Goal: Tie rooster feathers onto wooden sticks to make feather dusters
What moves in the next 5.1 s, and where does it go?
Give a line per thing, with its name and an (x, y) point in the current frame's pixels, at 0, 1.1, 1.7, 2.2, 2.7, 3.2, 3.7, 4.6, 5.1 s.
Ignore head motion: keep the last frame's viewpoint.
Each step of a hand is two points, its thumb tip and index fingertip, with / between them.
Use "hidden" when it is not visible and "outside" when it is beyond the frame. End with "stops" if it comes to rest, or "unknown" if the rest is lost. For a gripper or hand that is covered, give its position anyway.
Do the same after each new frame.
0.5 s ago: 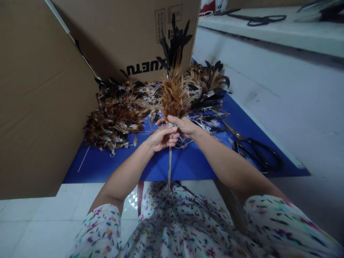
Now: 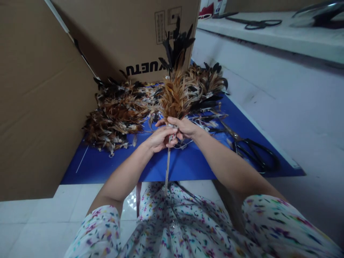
feather duster on wooden stick: (173, 105) (177, 103) (167, 100) (166, 99) (161, 98) (156, 102) (160, 106) stops
pale brown feather tuft: hidden hidden hidden hidden (181, 107) (186, 98) (170, 101) (164, 108) (163, 108)
left hand: (180, 129)/(179, 136) (174, 122)/(174, 130) (164, 116)/(168, 122) (162, 116)/(167, 122) (158, 114)/(164, 119) (157, 114)/(159, 120) (162, 117)/(162, 125) stops
right hand: (166, 118)/(157, 127) (168, 118)/(164, 125) (171, 131)/(168, 124) (167, 123)/(167, 121) (179, 111)/(179, 110) (187, 100)/(188, 99) (173, 114)/(167, 113) (159, 128)/(156, 128) (160, 127)/(159, 127)

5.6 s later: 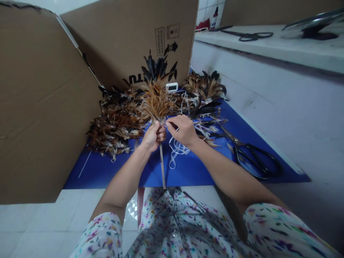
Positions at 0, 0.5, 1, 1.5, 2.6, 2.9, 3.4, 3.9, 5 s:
feather duster on wooden stick: (157, 108) (150, 108) (152, 108) (167, 112) (168, 115) (174, 113) (177, 112) stops
left hand: (159, 120)/(161, 128) (154, 116)/(155, 125) (154, 119)/(156, 126) (168, 124)/(165, 133) (167, 125)/(167, 132) (174, 128)/(170, 135) (176, 129)/(177, 135) (170, 124)/(177, 134) (177, 129)/(178, 136)
right hand: (167, 124)/(166, 125) (163, 129)/(163, 133) (165, 127)/(166, 133) (163, 123)/(166, 133) (160, 127)/(162, 133) (161, 125)/(163, 129) (164, 124)/(161, 131) (166, 122)/(168, 132) unknown

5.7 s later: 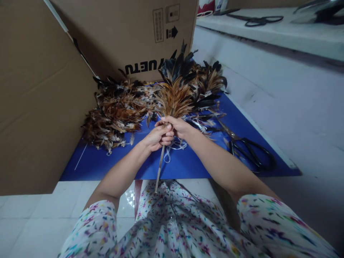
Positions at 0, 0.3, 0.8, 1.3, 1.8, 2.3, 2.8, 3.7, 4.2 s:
feather duster on wooden stick: (173, 105) (173, 104) (143, 95) (137, 94) (136, 95) (141, 98) (143, 99) (143, 99) (147, 102)
small brown feather tuft: hidden hidden hidden hidden hidden (159, 108) (168, 115) (162, 121) (165, 110)
left hand: (175, 125)/(168, 130) (175, 124)/(167, 130) (151, 110)/(149, 116) (144, 107)/(142, 113) (142, 109)/(141, 113) (147, 110)/(145, 116) (151, 111)/(148, 117) (151, 111)/(149, 117) (153, 114)/(152, 120)
right hand: (160, 119)/(158, 125) (160, 118)/(158, 124) (163, 113)/(158, 112) (149, 114)/(150, 116) (154, 112)/(153, 109) (164, 108)/(164, 106) (169, 117)/(171, 112) (167, 124)/(169, 124) (170, 115)/(170, 113)

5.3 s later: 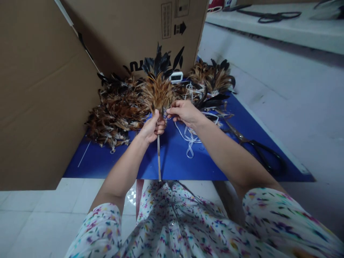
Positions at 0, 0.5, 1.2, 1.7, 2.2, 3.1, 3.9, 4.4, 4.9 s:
feather duster on wooden stick: (158, 99) (159, 98) (161, 99) (162, 100) (160, 99) (175, 102) (174, 98) (156, 95) (155, 96)
left hand: (159, 106)/(163, 119) (153, 108)/(164, 120) (157, 108)/(163, 122) (162, 108)/(162, 122) (161, 107)/(159, 121) (172, 114)/(169, 127) (170, 112)/(168, 125) (156, 106)/(157, 117) (155, 105)/(156, 117)
right hand: (167, 112)/(170, 110) (162, 116)/(166, 116) (161, 119)/(164, 118) (160, 119)/(166, 117) (171, 117)/(174, 116) (167, 120)/(175, 121) (177, 115)/(181, 118) (179, 129)/(181, 129) (189, 117)/(188, 119)

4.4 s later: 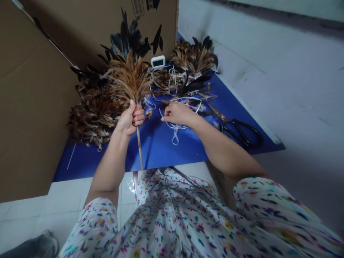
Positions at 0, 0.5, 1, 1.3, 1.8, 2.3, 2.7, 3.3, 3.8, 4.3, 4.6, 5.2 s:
feather duster on wooden stick: (132, 85) (131, 86) (127, 85) (126, 85) (130, 87) (129, 87) (132, 88) (137, 92) (139, 95) (137, 93) stops
long white string: (177, 124) (180, 118) (184, 119) (183, 125) (183, 125) (178, 122) (173, 120) (175, 126) (178, 127) (176, 128) (174, 127) (172, 127)
short white string: hidden hidden hidden hidden hidden (171, 69) (169, 81) (157, 112) (150, 122) (151, 121) (152, 117) (153, 112)
left hand: (134, 97)/(137, 109) (133, 96)/(136, 109) (129, 95)/(132, 108) (129, 95)/(132, 108) (133, 96)/(135, 109) (132, 97)/(135, 109) (134, 98)/(137, 110) (142, 100)/(143, 113) (144, 102)/(147, 115) (143, 101)/(146, 113) stops
right hand: (164, 118)/(166, 117) (172, 105)/(171, 107) (172, 107)/(170, 107) (185, 95)/(181, 95) (187, 105)/(187, 105) (169, 61)/(176, 63) (163, 79)/(171, 81) (156, 112)/(158, 112) (151, 122)/(152, 123) (151, 120)/(154, 119) (152, 114)/(158, 114) (153, 99)/(162, 105)

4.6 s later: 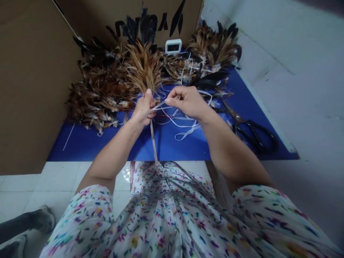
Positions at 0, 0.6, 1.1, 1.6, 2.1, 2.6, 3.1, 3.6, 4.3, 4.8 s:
long white string: (183, 120) (181, 120) (183, 116) (183, 116) (182, 114) (179, 110) (180, 114) (179, 105) (174, 118) (173, 112)
short white string: (161, 105) (164, 99) (193, 70) (188, 69) stops
left hand: (151, 84)/(153, 99) (152, 84)/(154, 100) (150, 83)/(150, 97) (149, 80)/(145, 98) (148, 80)/(146, 98) (148, 78)/(146, 97) (149, 80)/(145, 98) (149, 80)/(147, 97) (150, 81)/(149, 98) (151, 81)/(150, 98)
right hand: (163, 101)/(169, 103) (169, 83)/(177, 92) (217, 50)/(207, 65) (201, 86)/(203, 83) (199, 116)/(197, 119) (203, 110)/(197, 110) (191, 112)/(191, 115) (186, 83)/(191, 89) (184, 125)/(181, 126) (171, 125)/(171, 128)

